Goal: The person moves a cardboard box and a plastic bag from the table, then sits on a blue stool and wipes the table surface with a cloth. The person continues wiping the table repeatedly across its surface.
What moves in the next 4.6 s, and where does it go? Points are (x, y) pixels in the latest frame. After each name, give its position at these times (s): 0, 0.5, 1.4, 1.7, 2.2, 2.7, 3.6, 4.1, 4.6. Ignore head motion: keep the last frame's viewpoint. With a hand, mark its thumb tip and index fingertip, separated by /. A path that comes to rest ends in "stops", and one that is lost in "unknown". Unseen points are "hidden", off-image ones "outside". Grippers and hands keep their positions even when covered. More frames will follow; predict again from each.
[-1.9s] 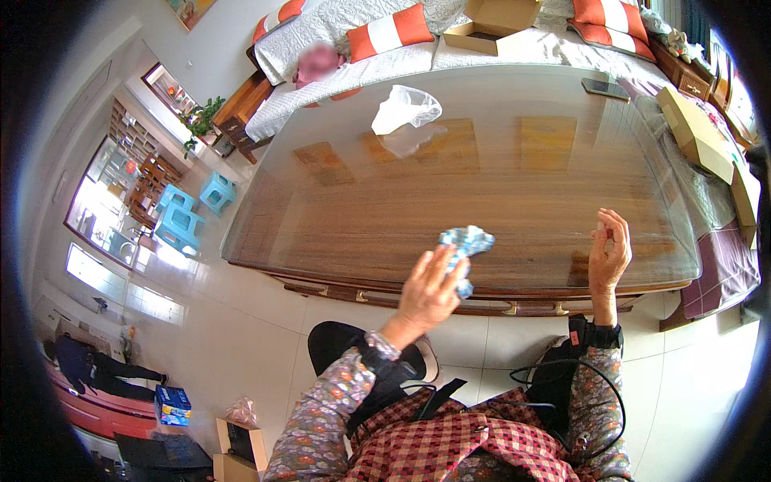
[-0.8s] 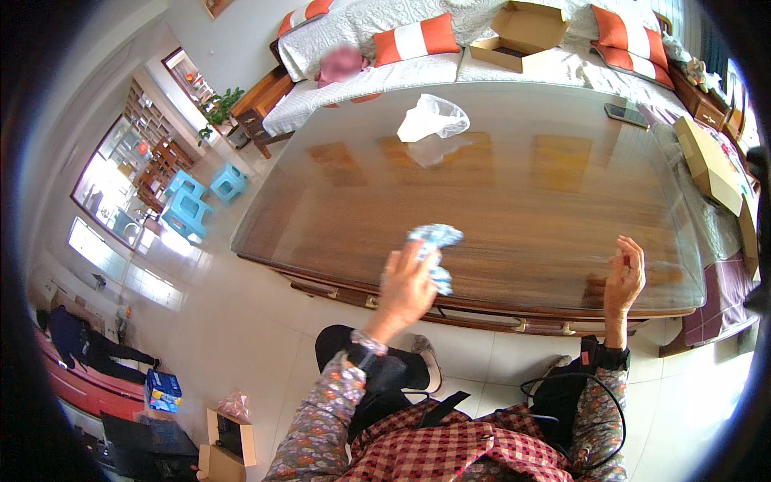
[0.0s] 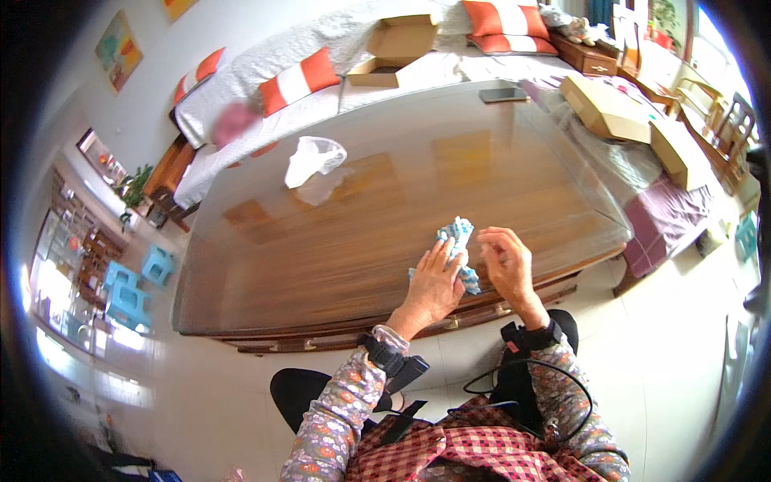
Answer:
blue and white cloth: (457, 245) (448, 250) (390, 280) (393, 285) (398, 294) (392, 294) (590, 219) (425, 237) (615, 215)
left hand: (446, 280)/(451, 249) (402, 288)/(401, 269) (369, 270)/(373, 264) (377, 294)/(373, 279) (372, 293)/(369, 282) (379, 287)/(373, 276) (370, 283)/(374, 279) (367, 275)/(371, 272) (359, 272)/(363, 271)
right hand: (485, 243)/(482, 238) (447, 273)/(450, 250) (422, 266)/(421, 263) (429, 270)/(430, 267) (436, 301)/(439, 295) (410, 300)/(414, 280) (587, 222)/(591, 211) (436, 263)/(427, 246) (614, 224)/(613, 212)

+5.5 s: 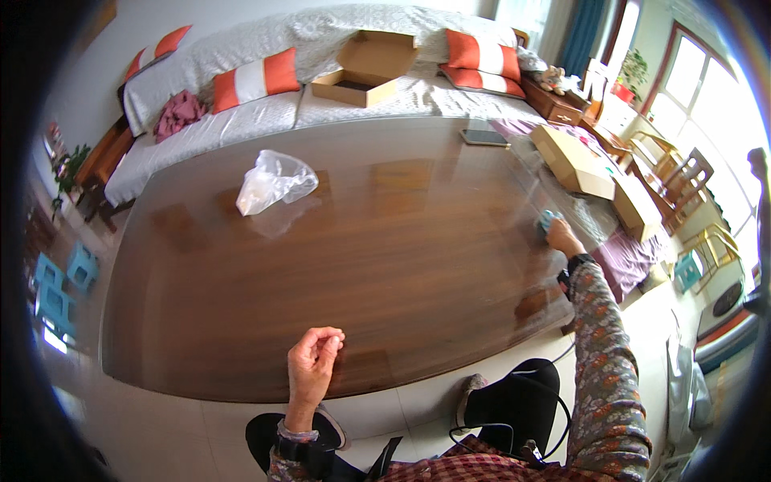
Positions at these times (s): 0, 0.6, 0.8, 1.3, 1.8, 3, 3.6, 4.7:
blue and white cloth: (548, 223) (312, 210) (328, 196) (513, 179) (310, 189) (449, 193) (520, 200) (529, 178)
left hand: (337, 338)/(339, 333) (331, 335)/(332, 333) (326, 337)/(328, 335) (315, 338)/(316, 335) (322, 339)/(323, 335) (333, 340)/(333, 336) (338, 335)/(337, 331) (337, 341)/(339, 336)
right hand: (545, 233)/(547, 228) (334, 218)/(325, 209) (340, 202)/(332, 192) (505, 179)/(506, 179) (325, 202)/(323, 193) (459, 208)/(456, 198) (516, 215)/(516, 200) (531, 192)/(529, 184)

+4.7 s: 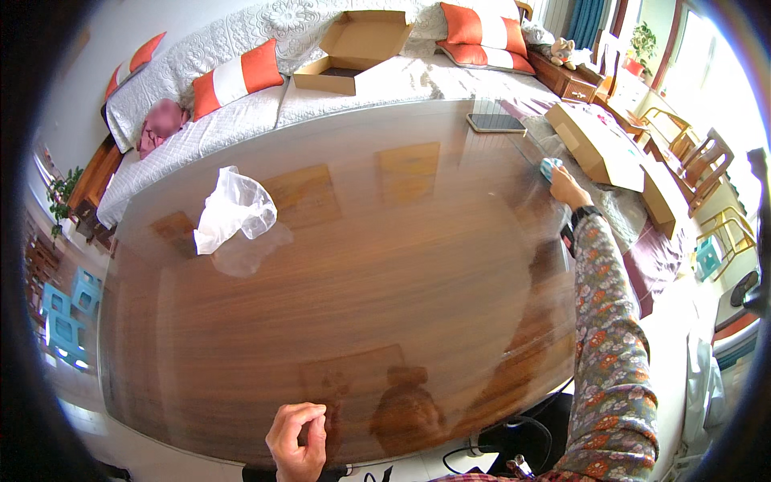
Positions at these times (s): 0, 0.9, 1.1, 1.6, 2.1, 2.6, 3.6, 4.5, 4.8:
blue and white cloth: (551, 169) (426, 284) (464, 219) (597, 256) (465, 306) (610, 264) (345, 413) (321, 427) (311, 429)
left hand: (318, 416)/(318, 411) (331, 412)/(330, 409) (334, 412)/(333, 408) (341, 421)/(341, 417) (344, 418)/(344, 417) (343, 421)/(343, 419) (253, 408)/(249, 403) (244, 404)/(240, 399) (250, 415)/(242, 407)
right hand: (553, 186)/(550, 175) (452, 312)/(437, 289) (488, 252)/(481, 231) (600, 279)/(597, 250) (491, 337)/(477, 314) (608, 284)/(611, 259) (377, 430)/(349, 410) (351, 447)/(323, 429) (341, 445)/(309, 427)

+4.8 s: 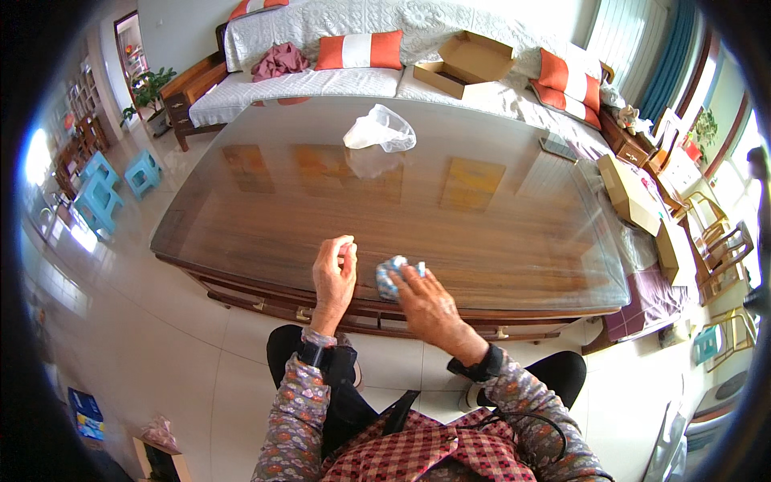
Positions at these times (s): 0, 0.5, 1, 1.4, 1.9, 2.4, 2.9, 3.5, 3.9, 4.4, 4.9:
blue and white cloth: (394, 276) (435, 271) (271, 243) (415, 255) (346, 244) (410, 248) (439, 257) (298, 246) (359, 252) (208, 244) (362, 272)
left hand: (356, 247)/(353, 239) (448, 287)/(441, 263) (277, 254)/(268, 239) (412, 274)/(411, 255) (347, 262)/(345, 240) (408, 268)/(406, 250) (435, 277)/(438, 255) (300, 262)/(296, 246) (352, 270)/(351, 250) (210, 249)/(204, 240) (354, 288)/(353, 266)
right hand: (407, 300)/(395, 271) (466, 298)/(469, 257) (529, 284)/(531, 259) (537, 279)/(540, 257) (548, 284)/(546, 268) (542, 286)/(540, 274) (547, 286)/(543, 275) (529, 285)/(523, 274) (529, 285)/(524, 274) (527, 287)/(520, 276) (522, 288)/(515, 277)

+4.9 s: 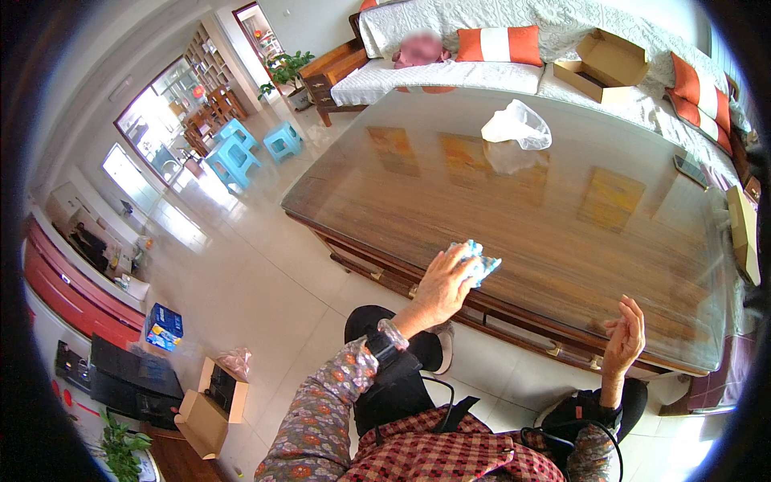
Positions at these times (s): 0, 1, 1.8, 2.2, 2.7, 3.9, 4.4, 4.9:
blue and white cloth: (478, 263) (425, 251) (388, 242) (581, 299) (414, 213) (439, 215) (582, 270) (564, 303)
left hand: (467, 276)/(471, 255) (420, 264)/(419, 248) (375, 252)/(382, 237) (571, 315)/(581, 296) (411, 221)/(412, 209) (440, 226)/(438, 214) (573, 285)/(580, 266) (544, 324)/(566, 303)
right hand: (625, 318)/(622, 304) (628, 317)/(624, 304) (628, 318)/(622, 305) (630, 320)/(625, 307) (630, 323)/(625, 308) (654, 326)/(651, 311) (663, 324)/(662, 310) (659, 327)/(663, 312)

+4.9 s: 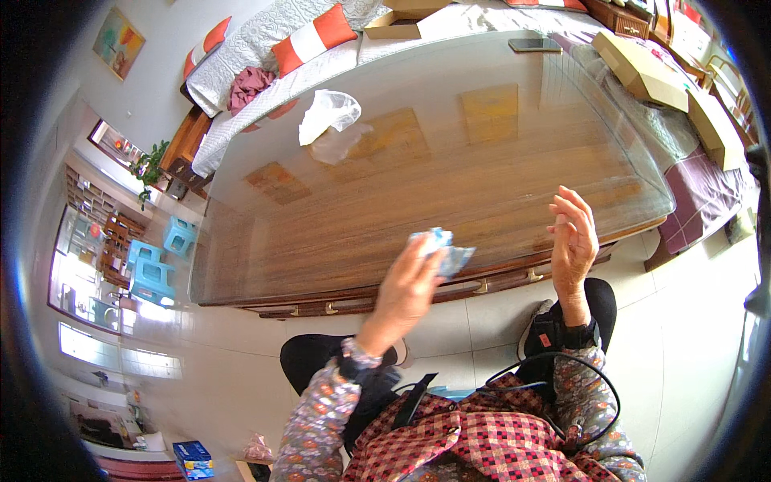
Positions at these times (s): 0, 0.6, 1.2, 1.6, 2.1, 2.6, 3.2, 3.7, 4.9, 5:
blue and white cloth: (441, 252) (420, 259) (537, 235) (369, 265) (512, 225) (377, 197) (417, 211) (342, 228) (280, 250) (280, 250)
left hand: (435, 280)/(440, 251) (416, 281)/(417, 258) (526, 259)/(531, 236) (372, 284)/(367, 259) (508, 248)/(510, 219) (376, 213)/(374, 195) (413, 229)/(414, 213) (342, 240)/(340, 224) (349, 340)/(357, 339) (371, 350)/(376, 350)
right hand: (561, 216)/(555, 200) (539, 472)/(558, 456) (566, 473)/(602, 469) (596, 463)/(620, 452) outside/(586, 476) outside outside (472, 400)/(456, 393) (429, 333)/(434, 335) (430, 334)/(435, 337)

